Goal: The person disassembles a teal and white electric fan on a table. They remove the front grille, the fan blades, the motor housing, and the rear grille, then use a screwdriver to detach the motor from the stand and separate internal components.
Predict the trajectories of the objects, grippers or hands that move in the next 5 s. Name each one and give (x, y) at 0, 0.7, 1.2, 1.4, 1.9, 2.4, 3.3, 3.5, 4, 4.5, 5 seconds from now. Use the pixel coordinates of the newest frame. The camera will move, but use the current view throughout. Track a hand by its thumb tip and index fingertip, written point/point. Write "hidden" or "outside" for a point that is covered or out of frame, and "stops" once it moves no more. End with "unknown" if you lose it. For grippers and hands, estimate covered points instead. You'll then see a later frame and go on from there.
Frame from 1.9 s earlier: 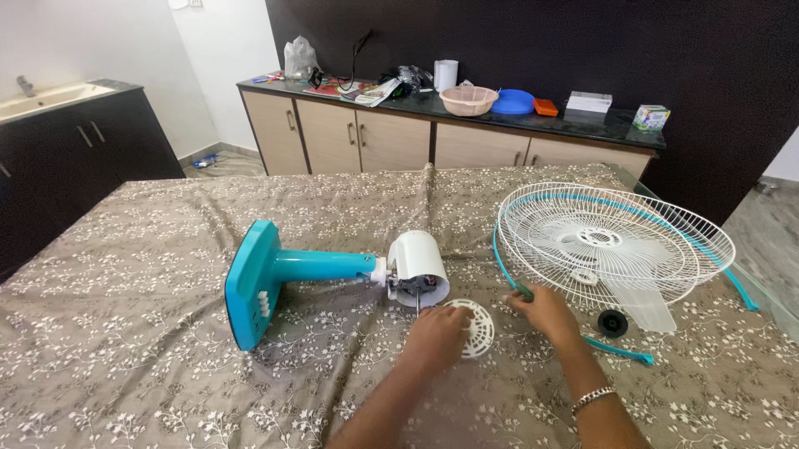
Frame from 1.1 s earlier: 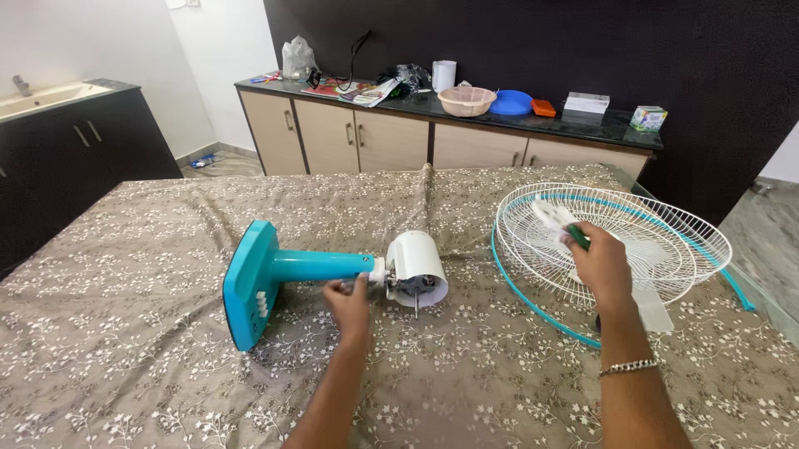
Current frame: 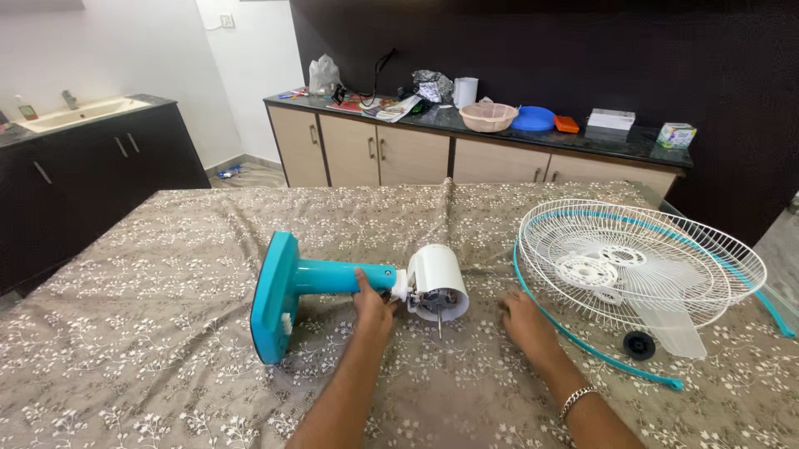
teal fan stand: (307, 282) (314, 248) (315, 245) (309, 244) (309, 242) (300, 247) (273, 265) (275, 263) (302, 251) (294, 253) (293, 256)
white cylindrical motor housing: (437, 277) (435, 327) (436, 324) (433, 313) (409, 332) (413, 333) (493, 281) (501, 269) (503, 270) (562, 226) (649, 247)
metal fan motor: (437, 301) (415, 338) (405, 326) (396, 321) hidden hidden (395, 331) (397, 330) (397, 352) (412, 326) (418, 318)
green-handled screwdriver: (560, 278) (516, 319) stops
left hand: (356, 270)/(369, 278) (348, 263)/(367, 264) (330, 256)/(370, 256) (320, 254)/(361, 250) (319, 260)/(357, 262) (328, 261)/(355, 267) (315, 271)/(336, 272) (319, 268)/(335, 268) (351, 266)/(352, 272) (348, 253)/(345, 260) (347, 250)/(340, 258)
right hand: (502, 312)/(499, 299) (460, 301)/(461, 294) (481, 307)/(444, 295) (455, 322)/(433, 295) (441, 368)/(443, 282) (447, 362)/(439, 291) (509, 322)/(523, 261) (507, 309)/(534, 252) (502, 292)/(537, 259) (568, 246)/(621, 230) (622, 268)/(700, 234)

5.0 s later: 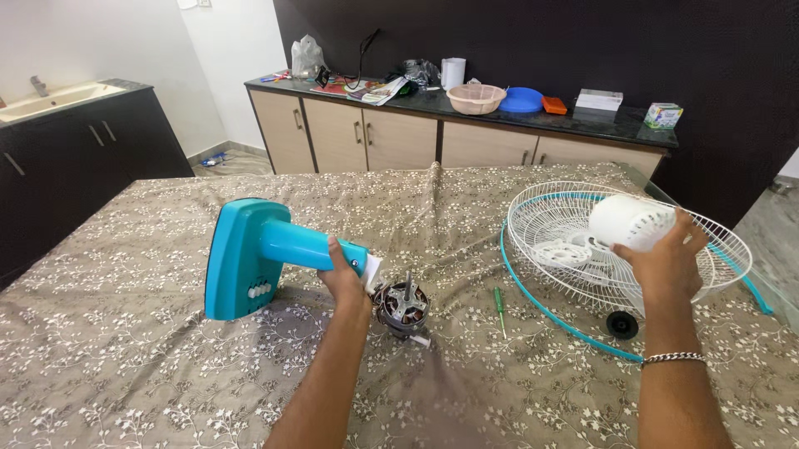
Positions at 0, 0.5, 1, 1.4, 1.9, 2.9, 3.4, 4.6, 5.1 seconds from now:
teal fan stand: (275, 251) (274, 251) (268, 256) (271, 256) (303, 250) (308, 250) (296, 262) (290, 285) (288, 279)
white cylindrical motor housing: (632, 224) (575, 202) stops
metal fan motor: (404, 307) (402, 307) (401, 312) (406, 303) (439, 292) (429, 305) (436, 289) stops
green-handled screwdriver: (499, 308) (499, 308) (499, 308) (499, 308) (499, 308) (499, 308) (499, 308) (492, 292) (471, 283)
left hand: (330, 241)/(324, 250) (330, 243)/(322, 253) (323, 248)/(322, 253) (324, 246)/(329, 246) (366, 245)/(358, 251) (370, 264)/(358, 269) (366, 270)/(345, 266) (336, 289)/(350, 279) (342, 276)/(331, 275)
right hand: (608, 247)/(684, 209) (503, 262)/(527, 239) (399, 357)/(413, 282) (407, 329)/(413, 279) (444, 311)/(442, 279) (445, 334)/(432, 294) (449, 317)/(442, 276) (484, 298)/(492, 290) (460, 281)/(459, 278)

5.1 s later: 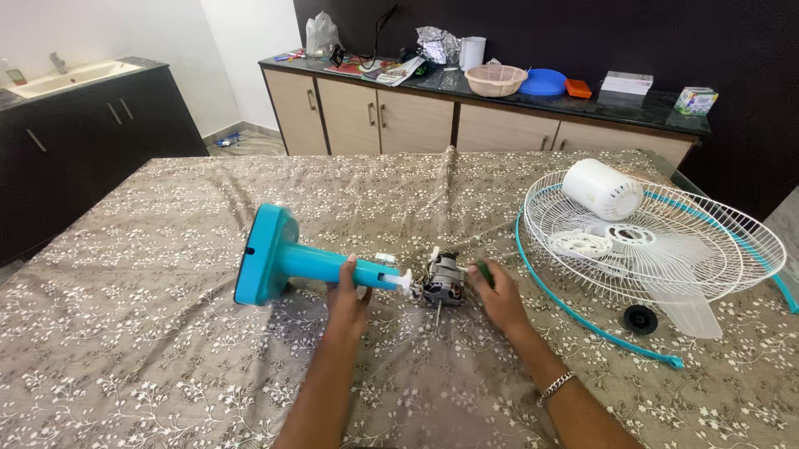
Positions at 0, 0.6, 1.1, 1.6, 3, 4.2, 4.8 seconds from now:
green-handled screwdriver: (484, 273) (415, 266) (409, 261) (409, 275) (406, 257) (386, 284) hidden
left hand: (352, 260)/(341, 258) (348, 274)/(360, 270) (355, 275)/(361, 268) (355, 275)/(367, 265) stops
right hand: (471, 270)/(471, 266) (409, 270)/(405, 258) (400, 267)/(400, 263) (405, 281)/(408, 273) (402, 257)/(403, 257) (389, 294)/(384, 272) (388, 300)/(380, 285)

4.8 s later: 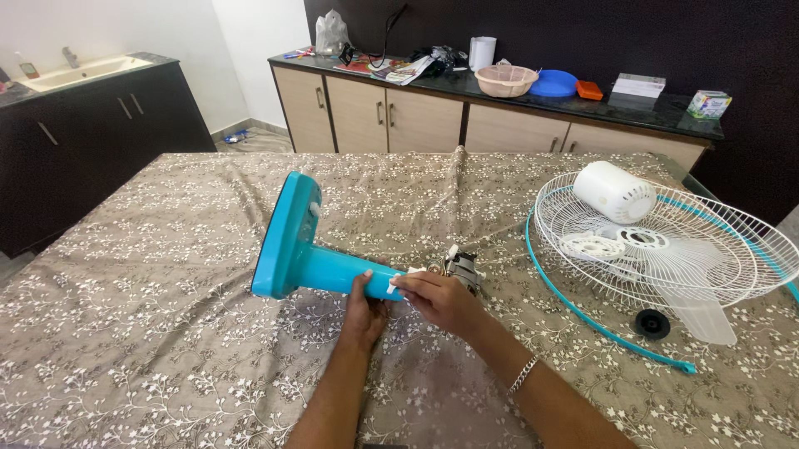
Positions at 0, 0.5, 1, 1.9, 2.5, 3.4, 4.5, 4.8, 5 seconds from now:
teal fan stand: (312, 259) (311, 260) (315, 261) (312, 265) (313, 263) (334, 238) (341, 256) stops
metal fan motor: (463, 271) (463, 271) (463, 271) (463, 271) (463, 271) (489, 268) (491, 276) stops
green-handled screwdriver: hidden hidden hidden hidden (415, 286) (429, 253) (432, 273) (435, 276) (437, 278)
left hand: (366, 272)/(378, 264) (368, 273)/(380, 263) (370, 271)/(378, 264) (372, 277)/(377, 266) (371, 273)/(384, 263) (391, 248)/(394, 244) (394, 267)/(407, 255) stops
right hand: (401, 297)/(393, 282) (398, 301)/(390, 287) (409, 285)/(401, 282) (398, 285)/(399, 289) (400, 295)/(399, 276) (431, 256)/(426, 240) (425, 282)/(424, 264) (430, 276)/(425, 262) (433, 284)/(430, 270)

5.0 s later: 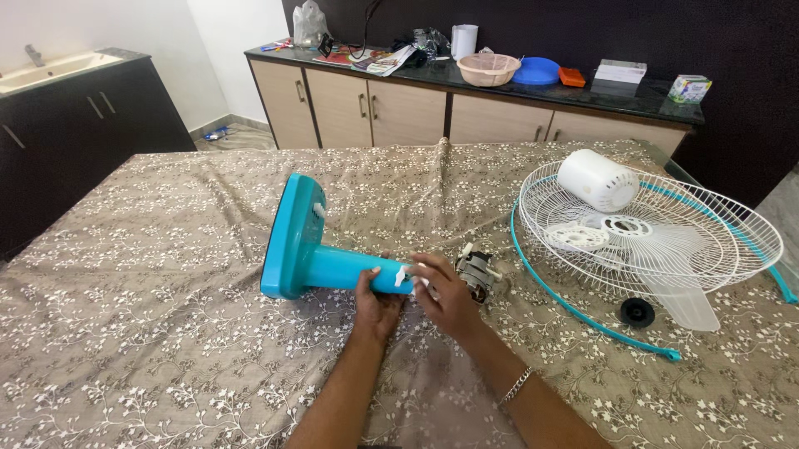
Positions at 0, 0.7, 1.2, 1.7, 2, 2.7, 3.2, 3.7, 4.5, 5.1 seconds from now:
green-handled screwdriver: (418, 279) (415, 282) (419, 279) (412, 275) (411, 264) (410, 265) (409, 266) (410, 268) (411, 259) (456, 283)
left hand: (375, 270)/(387, 253) (374, 271)/(384, 255) (374, 272)/(383, 254) (369, 265)/(388, 259) (357, 267)/(389, 265) (348, 285)/(390, 269) (346, 288)/(395, 273) (348, 290)/(392, 274) (353, 284)/(392, 276) (417, 301)/(403, 317)
right hand: (414, 285)/(411, 272) (415, 289)/(412, 278) (428, 286)/(422, 268) (410, 284)/(409, 266) (405, 271)/(405, 250) (399, 275)/(395, 259) (402, 275)/(398, 255) (407, 268)/(400, 254) (406, 263)/(401, 243) (451, 257)/(440, 247)

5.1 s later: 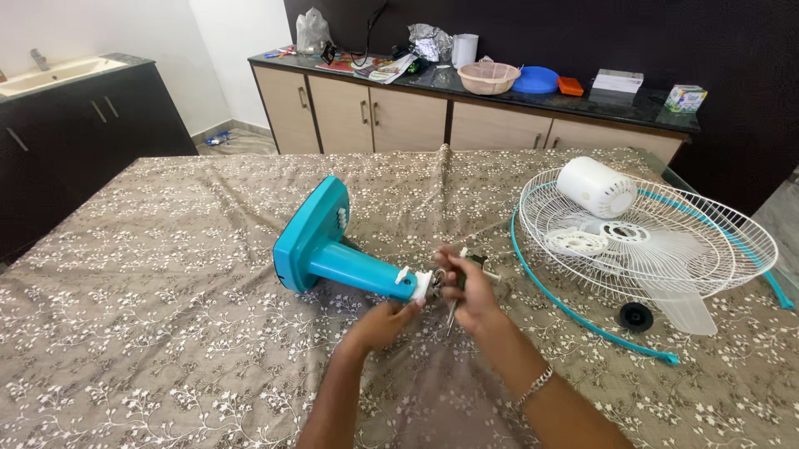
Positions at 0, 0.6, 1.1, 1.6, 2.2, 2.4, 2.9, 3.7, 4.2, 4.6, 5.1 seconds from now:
green-handled screwdriver: (458, 284) (458, 298) (457, 297) (430, 271) (425, 271) (420, 273) (416, 267) (474, 265) (464, 269) (452, 271) (438, 291)
small metal fastener: hidden hidden hidden hidden hidden hidden hidden (461, 271) (434, 266) (413, 262) (409, 275)
left hand: (419, 302)/(405, 319) (411, 254)/(400, 244) (395, 276)/(403, 282) (390, 261)/(400, 269) (390, 269)/(387, 268) (388, 269)/(386, 267) (389, 268)/(392, 269) (414, 287)/(408, 314) (449, 286)/(454, 273) (415, 270)/(412, 263) (407, 280)/(407, 272)
right hand: (454, 259)/(443, 249) (458, 283)/(439, 273) (436, 255)/(425, 262) (419, 271)/(420, 263) (407, 278)/(414, 268) (404, 279)/(412, 267) (404, 276)/(416, 265) (479, 247)/(469, 248) (476, 250)/(448, 251) (457, 247)/(444, 254) (417, 288)/(425, 284)

